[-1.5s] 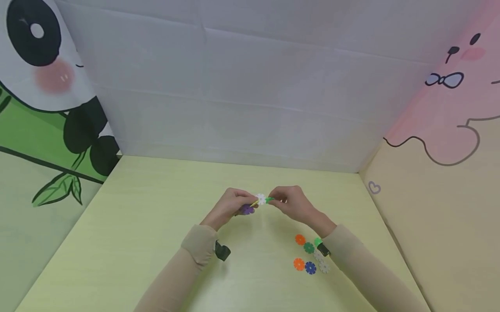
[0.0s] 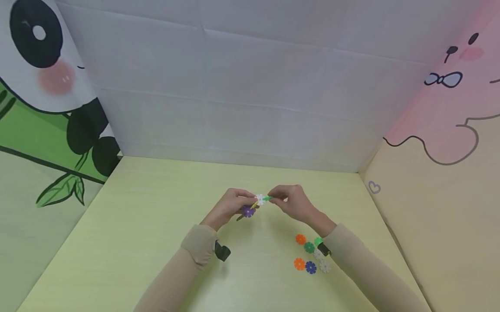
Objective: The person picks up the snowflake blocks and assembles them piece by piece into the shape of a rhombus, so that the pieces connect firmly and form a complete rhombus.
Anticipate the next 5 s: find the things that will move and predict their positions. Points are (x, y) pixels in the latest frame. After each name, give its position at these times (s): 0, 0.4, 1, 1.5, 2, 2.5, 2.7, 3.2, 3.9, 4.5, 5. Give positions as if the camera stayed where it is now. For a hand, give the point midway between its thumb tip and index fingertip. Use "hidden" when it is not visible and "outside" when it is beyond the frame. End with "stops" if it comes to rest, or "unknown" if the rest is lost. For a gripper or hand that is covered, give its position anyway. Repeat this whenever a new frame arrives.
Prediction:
bright pink snowflake block: hidden hidden hidden hidden hidden (319, 227) (319, 227) (319, 227) (320, 225) (318, 221) (305, 210)
right hand: (262, 199) (261, 198) (261, 196) (261, 196) (260, 196) (268, 195) (277, 198) (302, 217) (313, 225) (312, 220) (300, 207)

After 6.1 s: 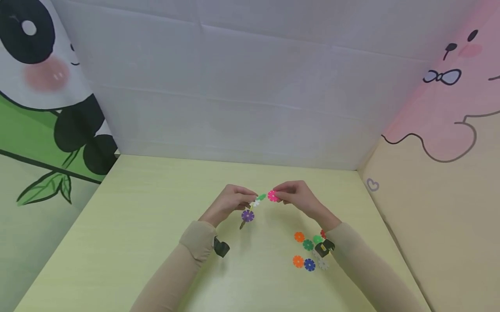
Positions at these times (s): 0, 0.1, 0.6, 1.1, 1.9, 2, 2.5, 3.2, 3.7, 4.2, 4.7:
snowflake block chain (brown, purple, yellow, white): (250, 210) (250, 210) (249, 210) (248, 211) (249, 211) (249, 211) (250, 215) (249, 216) (247, 217) (246, 218) (241, 217)
green snowflake block: (262, 197) (261, 198) (261, 198) (261, 200) (262, 200) (262, 200) (261, 202) (259, 202) (256, 202) (253, 202) (250, 201)
bright pink snowflake block: (273, 196) (272, 196) (270, 196) (270, 198) (271, 198) (271, 198) (270, 198) (267, 198) (265, 198) (262, 198) (259, 196)
right hand: (267, 192) (266, 193) (264, 192) (262, 195) (262, 195) (262, 194) (262, 194) (258, 193) (270, 194) (293, 209) (313, 229)

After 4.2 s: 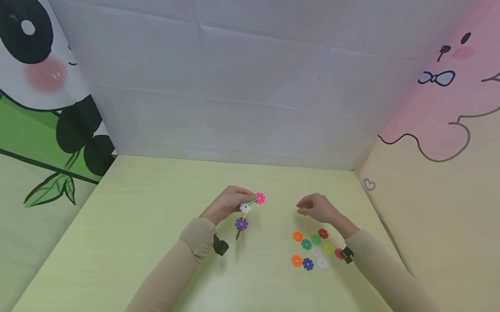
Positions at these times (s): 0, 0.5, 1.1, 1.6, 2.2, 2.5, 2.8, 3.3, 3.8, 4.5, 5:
dark red snowflake block: (323, 233) (323, 233) (323, 232) (323, 231) (304, 213) (292, 204) (283, 201) (273, 198) (269, 195) stops
right hand: (291, 209) (310, 229) (315, 234) (315, 229) (296, 209) (285, 202) (277, 200) (268, 198) (263, 195) stops

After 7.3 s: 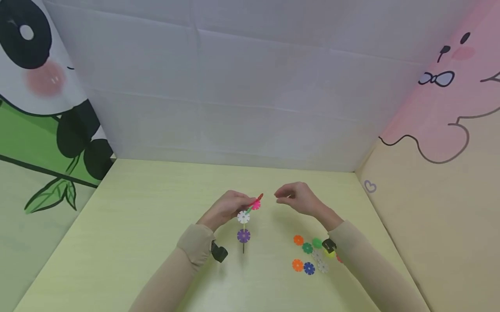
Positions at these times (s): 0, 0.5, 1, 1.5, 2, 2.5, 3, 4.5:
snowflake block chain (brown, purple, yellow, white): (244, 228) (243, 226) (241, 227) (240, 231) (239, 232) (241, 232) (239, 235) (239, 240)
green snowflake block: (249, 210) (247, 208) (245, 210) (243, 214) (244, 215) (245, 216) (243, 218) (244, 224)
bright pink snowflake block: (255, 205) (253, 203) (250, 205) (250, 209) (249, 210) (250, 210) (249, 214) (250, 220)
dark red snowflake block: (259, 198) (256, 196) (254, 197) (253, 201) (253, 202) (254, 203) (253, 206) (254, 212)
orange snowflake block: (298, 240) (298, 240) (298, 240) (297, 238) (298, 237) (299, 236) (289, 221) (260, 207)
left hand: (249, 203) (247, 202) (244, 204) (243, 208) (243, 208) (244, 209) (242, 212) (243, 217)
right hand: (269, 199) (292, 222) (289, 235) (289, 237) (290, 237) (292, 234) (281, 218) (253, 203)

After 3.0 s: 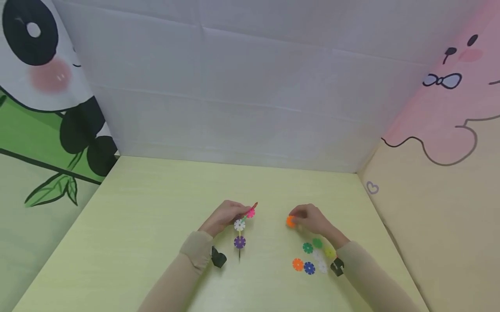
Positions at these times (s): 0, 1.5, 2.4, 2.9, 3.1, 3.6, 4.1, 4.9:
snowflake block chain (brown, purple, yellow, white): (240, 235) (240, 240) (240, 240) (240, 240) (241, 240) (240, 240) (240, 242) (243, 246)
green snowflake block: (245, 218) (245, 224) (246, 223) (247, 224) (247, 223) (246, 224) (246, 225) (246, 228)
orange snowflake block: (291, 222) (262, 206) stops
right hand: (283, 218) (255, 202) stops

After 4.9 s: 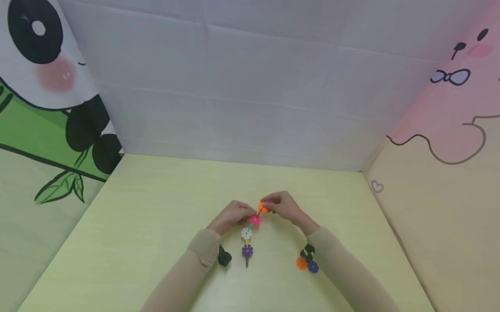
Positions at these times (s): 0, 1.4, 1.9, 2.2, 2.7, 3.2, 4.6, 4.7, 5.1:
deep pink snowflake block: hidden hidden (345, 256) (345, 256) (345, 256) (346, 251) (292, 223) (289, 223) (277, 221)
right hand: (256, 203) (264, 205) (292, 222) (313, 230) (333, 251) (335, 251) (287, 225) (284, 224) (271, 222)

